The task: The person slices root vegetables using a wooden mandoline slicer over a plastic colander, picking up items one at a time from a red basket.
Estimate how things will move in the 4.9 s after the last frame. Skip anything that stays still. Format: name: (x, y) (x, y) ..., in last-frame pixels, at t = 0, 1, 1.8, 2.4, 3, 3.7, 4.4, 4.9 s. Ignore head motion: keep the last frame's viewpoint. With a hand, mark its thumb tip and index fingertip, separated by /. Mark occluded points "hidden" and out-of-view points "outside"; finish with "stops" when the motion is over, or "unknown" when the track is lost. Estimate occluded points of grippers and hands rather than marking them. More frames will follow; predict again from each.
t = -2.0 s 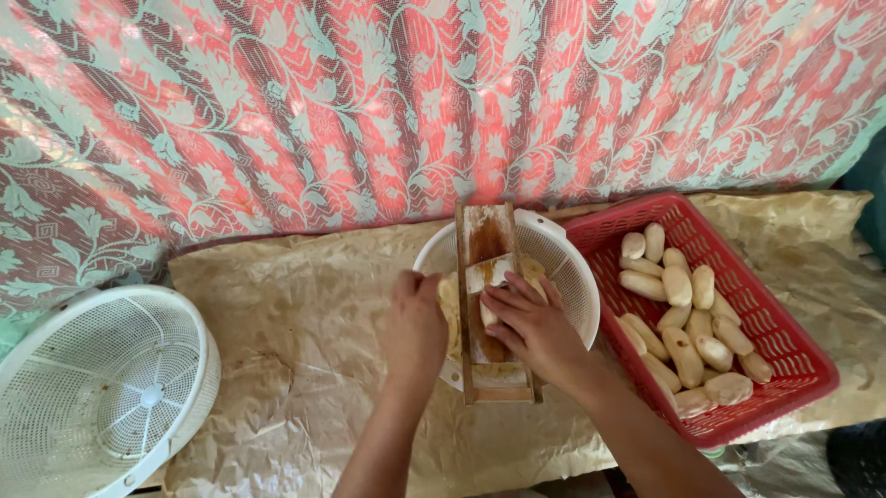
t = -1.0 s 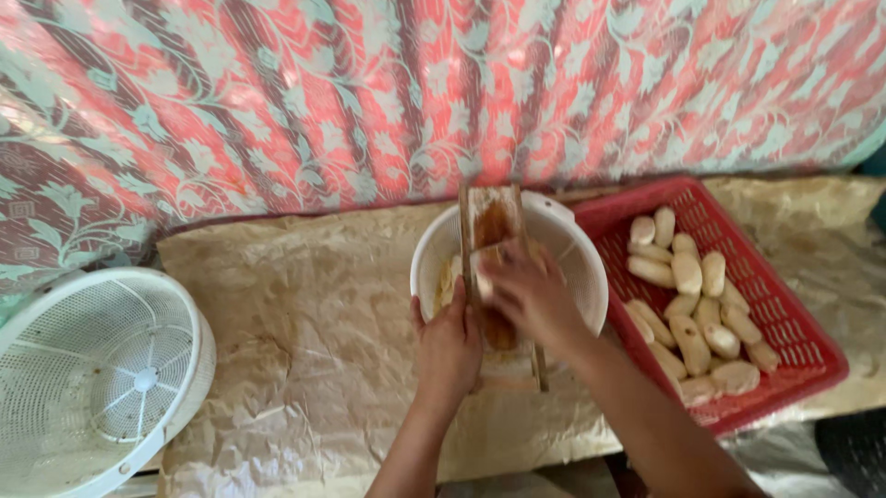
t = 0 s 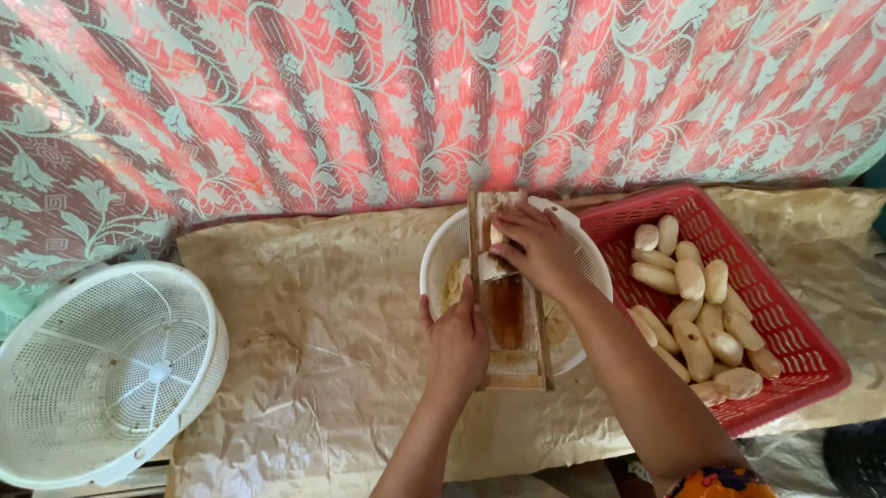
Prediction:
pale peeled vegetable: (498, 235) (497, 272) (503, 254) (512, 250) (510, 249) (510, 249) (498, 290) (498, 248)
right hand: (493, 251)/(493, 221) (499, 286)/(495, 257) (504, 266)/(501, 236) (518, 260)/(507, 236) (527, 275)/(529, 263) (549, 242)/(542, 226) (499, 312)/(494, 281) (497, 262)/(496, 235)

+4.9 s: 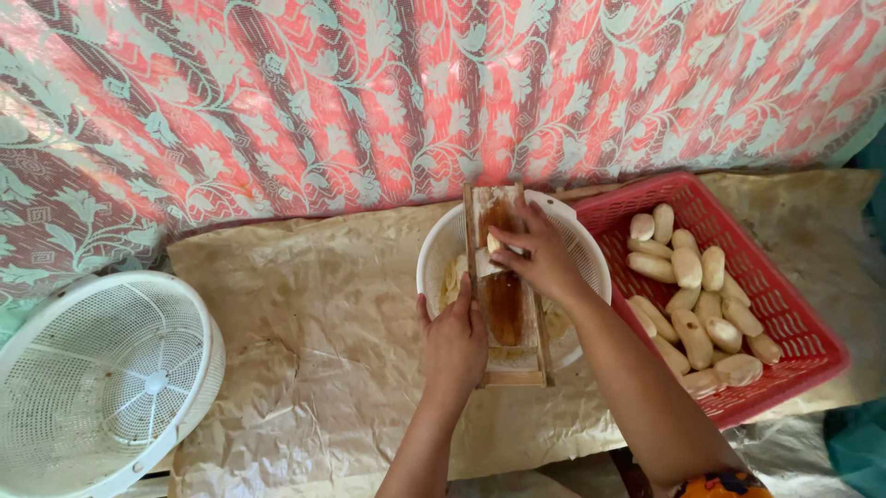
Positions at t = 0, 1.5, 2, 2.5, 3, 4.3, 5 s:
pale peeled vegetable: (494, 243) (492, 244) (490, 298) (488, 259) (488, 276) (511, 221) hidden
right hand: (494, 257)/(492, 229) (490, 255)/(487, 232) (494, 308)/(489, 287) (489, 271)/(486, 247) (490, 285)/(489, 266) (503, 226)/(511, 217) (623, 188)/(623, 185)

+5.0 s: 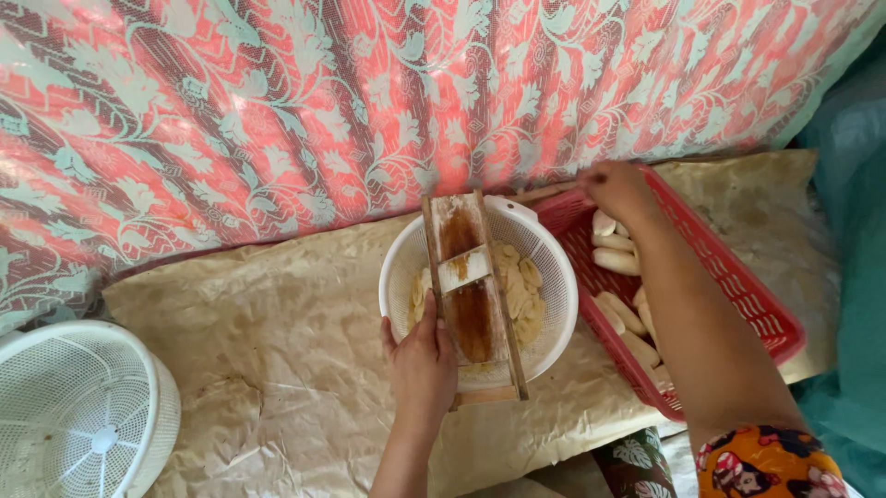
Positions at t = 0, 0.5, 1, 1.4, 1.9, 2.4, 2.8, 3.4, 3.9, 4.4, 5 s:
pale peeled vegetable: (604, 223) (612, 212) (479, 316) (442, 255) (464, 331) (482, 357) (448, 256) (446, 235) (445, 229) (448, 275) (453, 280)
right hand: (580, 184)/(580, 180) (621, 199)/(612, 197) (488, 317)/(473, 281) (453, 273)/(446, 236) (481, 354)/(465, 312) (487, 368)/(473, 325) (452, 270)/(448, 236) (450, 248)/(447, 217) (448, 237)/(448, 211) (463, 295)/(460, 259) (469, 300)/(466, 268)

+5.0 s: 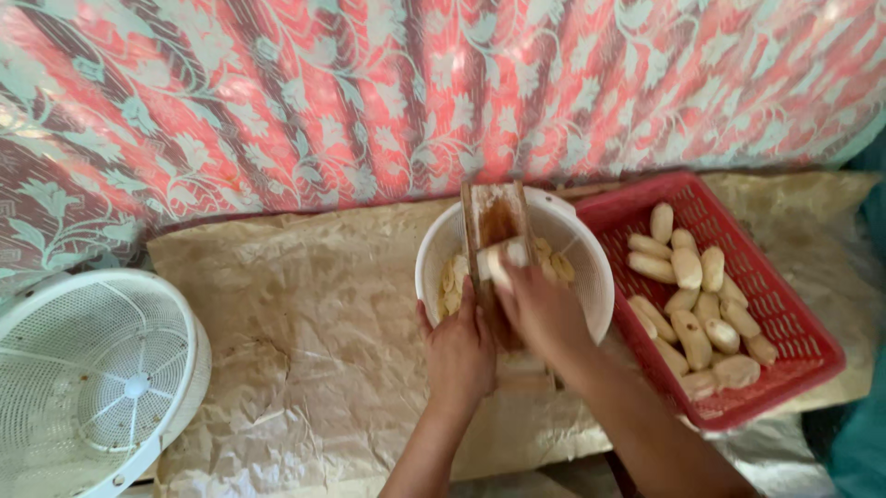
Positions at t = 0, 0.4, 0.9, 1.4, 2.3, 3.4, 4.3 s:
pale peeled vegetable: (498, 268) (503, 315) (495, 266) (499, 221) (502, 322) (508, 333) (487, 219)
right hand: (506, 292)/(506, 260) (517, 344)/(506, 301) (502, 292)/(497, 259) (497, 231)/(499, 209) (509, 354)/(499, 312) (515, 372)/(503, 318) (487, 243)/(484, 209)

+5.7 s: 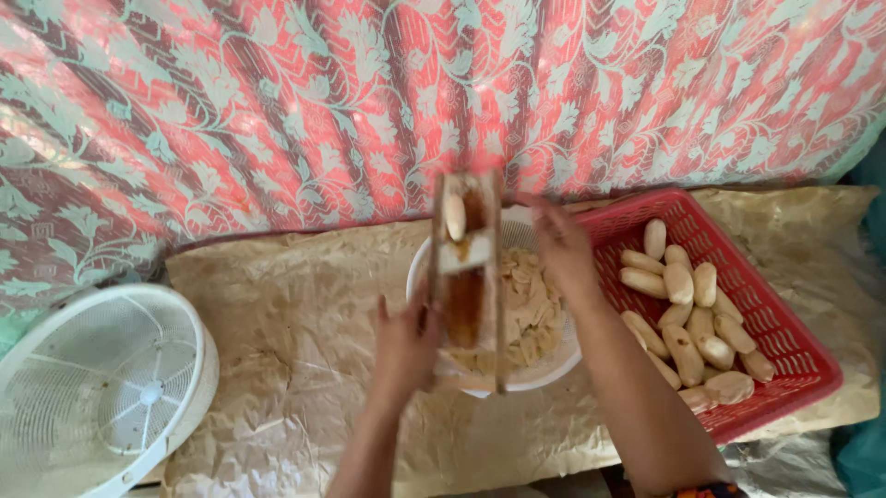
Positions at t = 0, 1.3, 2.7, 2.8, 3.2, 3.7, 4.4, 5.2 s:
wooden mandoline slicer: (465, 279) (474, 294) stops
pale peeled vegetable: (454, 216) (459, 237) (464, 241) (464, 278) (465, 234) (461, 269) (462, 241) (462, 263)
left hand: (436, 304)/(426, 274) (446, 318)/(435, 286) stops
right hand: (523, 217)/(515, 201) (467, 253)/(453, 222) (465, 258)/(454, 230) (470, 298)/(458, 265) (469, 251)/(457, 223) (469, 287)/(456, 255) (465, 255)/(451, 229) (463, 273)/(453, 250)

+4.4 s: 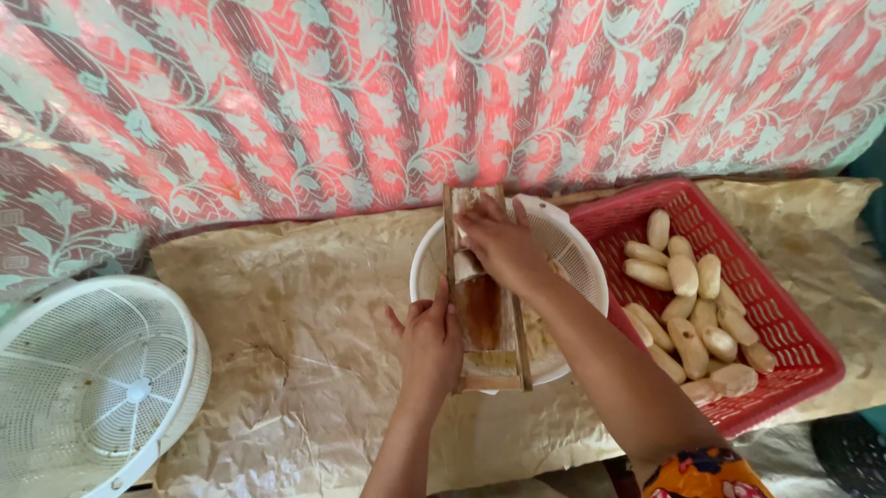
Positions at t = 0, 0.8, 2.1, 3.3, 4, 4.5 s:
pale peeled vegetable: (467, 230) (467, 253) (475, 301) (471, 284) (474, 292) (470, 297)
right hand: (470, 244)/(456, 217) (469, 263)/(457, 239) (482, 321)/(465, 294) (474, 301)/(465, 277) (477, 307)/(470, 284) (472, 309)/(462, 289)

